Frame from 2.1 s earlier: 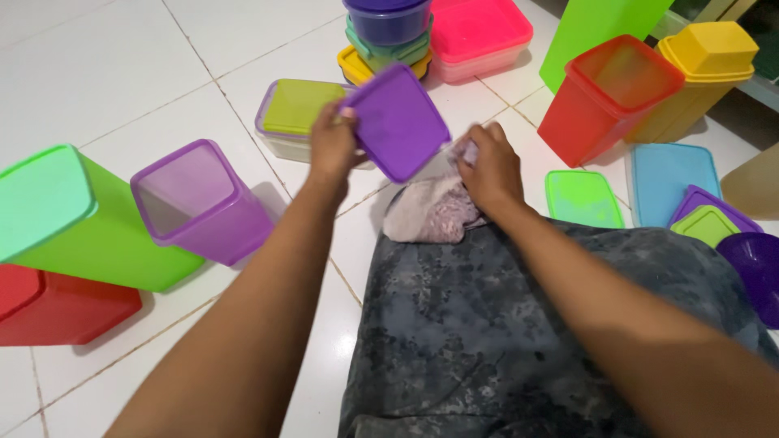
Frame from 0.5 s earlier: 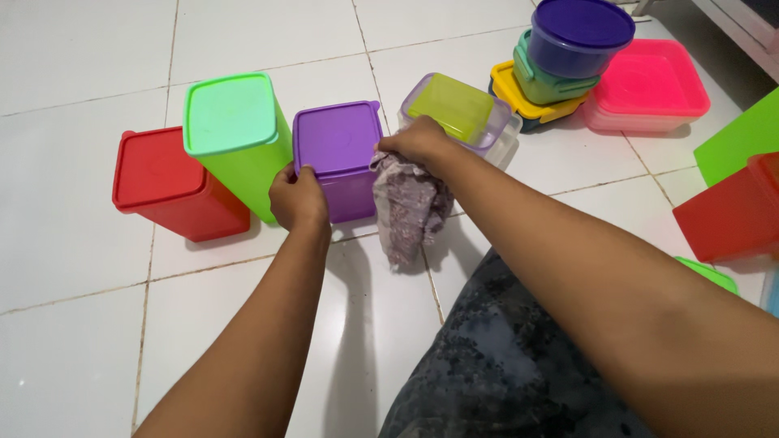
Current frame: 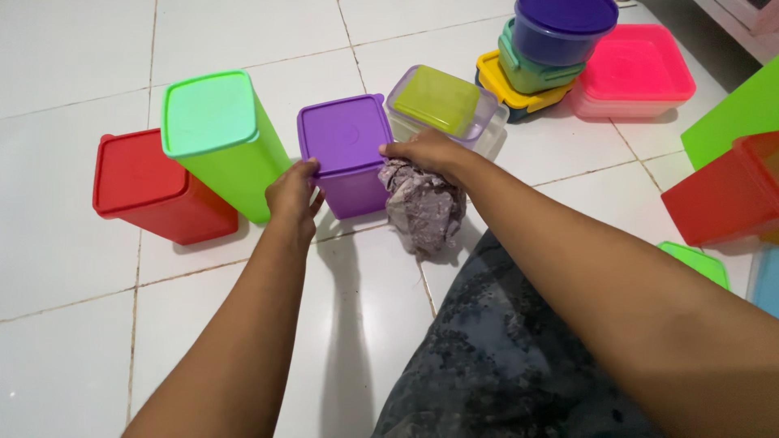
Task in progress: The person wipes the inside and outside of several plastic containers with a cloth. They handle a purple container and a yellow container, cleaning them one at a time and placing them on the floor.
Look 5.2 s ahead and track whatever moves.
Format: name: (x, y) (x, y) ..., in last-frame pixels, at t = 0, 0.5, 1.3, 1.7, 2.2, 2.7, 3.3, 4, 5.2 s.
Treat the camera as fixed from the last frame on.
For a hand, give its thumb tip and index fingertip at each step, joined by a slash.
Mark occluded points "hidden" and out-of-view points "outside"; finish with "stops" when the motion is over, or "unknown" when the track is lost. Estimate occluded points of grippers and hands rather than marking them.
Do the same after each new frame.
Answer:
square purple lid: (346, 134) (346, 133) (361, 156) (363, 159) (363, 184) (363, 185) (369, 167) (332, 2) (49, 53)
tall purple container: (354, 190) (355, 190) (370, 208) (370, 209) (368, 230) (368, 234) (376, 223) (329, 97) (94, 151)
mauve patterned cloth: (422, 207) (416, 219) (448, 226) (442, 218) (447, 217) (445, 217) (447, 228) (406, 162) (351, 230)
left hand: (315, 164)/(315, 164) (318, 166)/(318, 168) (320, 137)/(327, 156) (326, 140)/(332, 147) (330, 147)/(335, 155) (338, 134)/(342, 151) (318, 136)/(329, 153) (252, 24)/(286, 53) outside
right hand: (382, 151)/(399, 162) (385, 147)/(392, 164) (411, 156)/(417, 180) (403, 147)/(404, 165) (408, 143)/(407, 164) (409, 146)/(408, 164) (419, 155)/(413, 183) (396, 38)/(385, 56) (307, 114)/(302, 113)

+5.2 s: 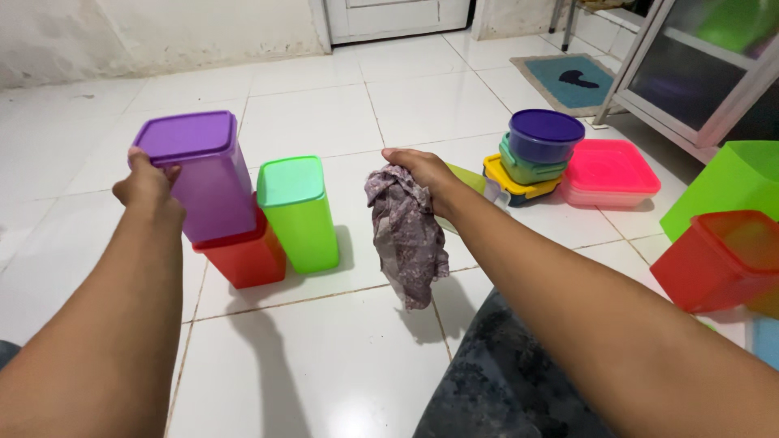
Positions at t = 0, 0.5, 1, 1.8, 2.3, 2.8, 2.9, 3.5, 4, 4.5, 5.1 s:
tall purple container: (209, 195) (218, 195) (258, 215) stops
mauve patterned cloth: (407, 234) (416, 241) (436, 231) (480, 221) (503, 238) (511, 241) (514, 243) (513, 242) (597, 187) (594, 202) (556, 205)
translucent yellow-green container: (467, 181) (467, 181) (467, 181) (467, 181) (467, 181) (482, 172) (487, 174) (494, 155) (544, 194) (563, 201) (537, 223)
left hand: (132, 150)/(155, 161) (140, 160)/(162, 181) (243, 102)/(221, 106) (469, 186)/(463, 198) (469, 192)/(454, 186) (492, 205)/(447, 170) (497, 207)/(448, 167) (499, 185)/(450, 156) (534, 216)/(495, 191) (573, 226)/(542, 159) (535, 221)/(502, 183)
right hand: (388, 152)/(381, 155) (400, 164)/(393, 166) (439, 157)/(433, 165) (485, 190)/(488, 179) (498, 222)/(498, 190) (504, 220)/(501, 209) (503, 221)/(503, 209) (516, 219)/(525, 209) (616, 170)/(613, 161) (572, 180)/(591, 161) (556, 176)/(568, 171)

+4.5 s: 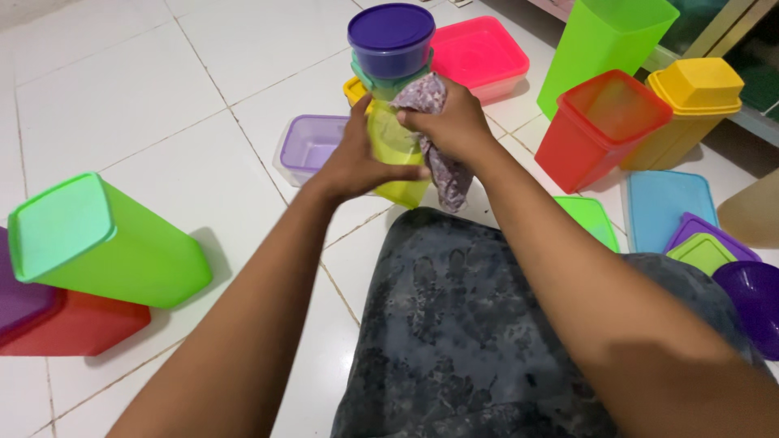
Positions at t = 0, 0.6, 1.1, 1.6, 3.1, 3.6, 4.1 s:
mauve patterned cloth: (436, 136) (399, 151) (386, 162) (448, 150) (462, 190) (463, 167) (442, 226)
translucent yellow-green container: (397, 152) (384, 182) (392, 199) (388, 204) (398, 200) (412, 167) (433, 137)
left hand: (419, 175)/(366, 99) (383, 179)/(340, 138) (382, 188)/(350, 153) (395, 185)/(354, 143) (366, 155)/(380, 163) (364, 144)/(395, 140) (378, 139)/(390, 138)
right hand: (403, 119)/(419, 87) (384, 120)/(401, 105) (373, 149)/(382, 131) (359, 149)/(366, 133) (432, 137)/(423, 134) (455, 126)/(433, 124) (446, 161)/(426, 170)

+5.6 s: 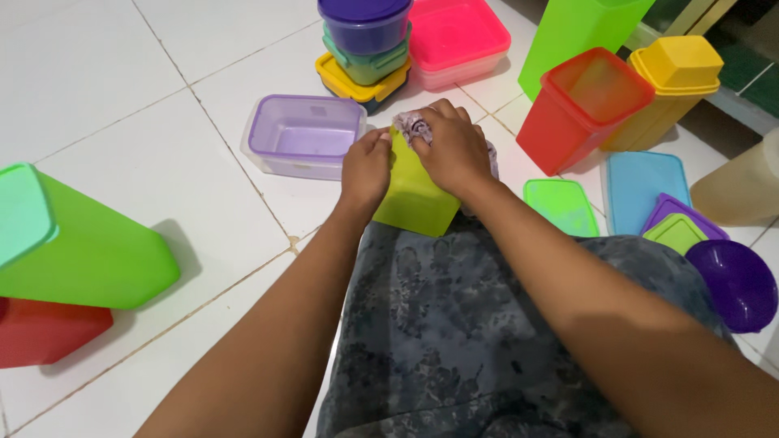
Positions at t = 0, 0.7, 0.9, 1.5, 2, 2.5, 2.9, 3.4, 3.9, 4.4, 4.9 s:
mauve patterned cloth: (415, 129) (414, 137) (404, 139) (413, 132) (409, 154) (491, 168) (443, 180) (409, 151) (446, 160) (489, 179) (463, 118)
translucent yellow-green container: (414, 189) (404, 187) (405, 190) (407, 184) (404, 185) (409, 202) (418, 190) (411, 204) (420, 187) (405, 191) (438, 162)
left hand: (384, 137)/(392, 134) (375, 137)/(385, 135) (376, 137)/(382, 134) (377, 134)/(380, 131) (376, 137)/(385, 130) (374, 158)/(377, 146) (383, 150)/(389, 140) (380, 147)/(383, 139) (393, 141)/(402, 136) (385, 136)/(392, 129) (404, 149)/(412, 132)
right hand: (413, 139)/(413, 113) (413, 147)/(418, 122) (403, 153)/(405, 128) (409, 141)/(417, 118) (414, 173)/(405, 143) (406, 169)/(401, 137) (453, 201)/(441, 170) (412, 169)/(406, 137) (451, 176)/(442, 146) (415, 195)/(401, 155) (457, 128)/(456, 98)

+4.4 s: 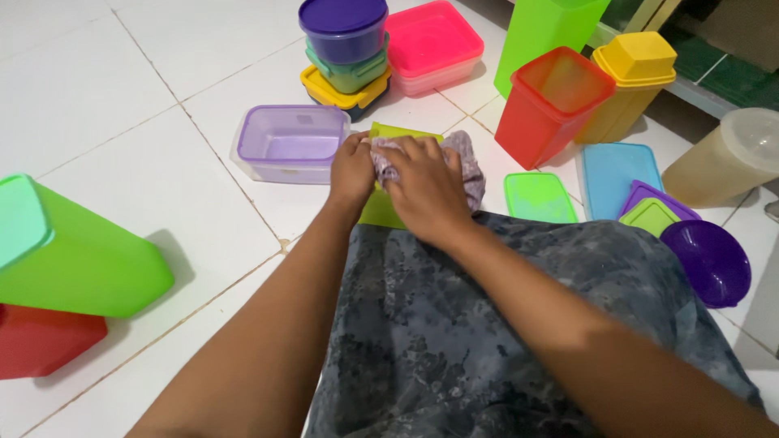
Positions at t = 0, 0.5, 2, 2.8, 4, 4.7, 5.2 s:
mauve patterned cloth: (460, 168) (435, 115) (465, 147) (403, 132) (416, 244) (423, 239) (376, 159)
translucent yellow-green container: (387, 189) (415, 158) (393, 187) (389, 177) (354, 192) (359, 189) (348, 188)
left hand: (364, 137)/(372, 131) (382, 147)/(389, 131) (360, 120)/(370, 121) (360, 112)/(362, 109) (340, 119)/(345, 138) (338, 119)/(343, 138) (329, 123)/(335, 140)
right hand: (393, 187)/(378, 150) (430, 124)/(427, 97) (383, 128)/(389, 102) (408, 155)/(406, 119) (394, 167)/(403, 152) (401, 159)/(414, 156) (375, 168)/(380, 151)

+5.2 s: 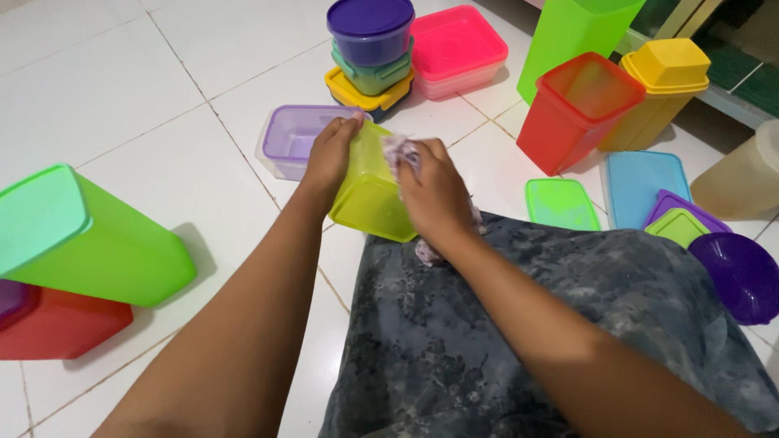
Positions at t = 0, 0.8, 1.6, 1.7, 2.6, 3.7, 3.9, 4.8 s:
mauve patterned cloth: (403, 156) (459, 209) (456, 206) (440, 211) (442, 234) (444, 224) (453, 221) (465, 225)
translucent yellow-green container: (372, 185) (390, 188) (424, 138) (418, 125) (398, 165) (392, 213) (398, 208) (409, 217)
left hand: (357, 119)/(362, 137) (360, 119)/(371, 128) (349, 128)/(383, 110) (357, 134)/(386, 107) (373, 105)/(371, 113) (364, 125)/(371, 136) (356, 151)/(372, 154) (368, 149)/(386, 146)
right hand: (402, 165)/(407, 149) (424, 134)/(418, 138) (474, 109)/(451, 110) (471, 112)/(442, 113) (438, 155)/(436, 162) (394, 146)/(407, 133) (395, 152)/(407, 138) (400, 171)/(393, 157)

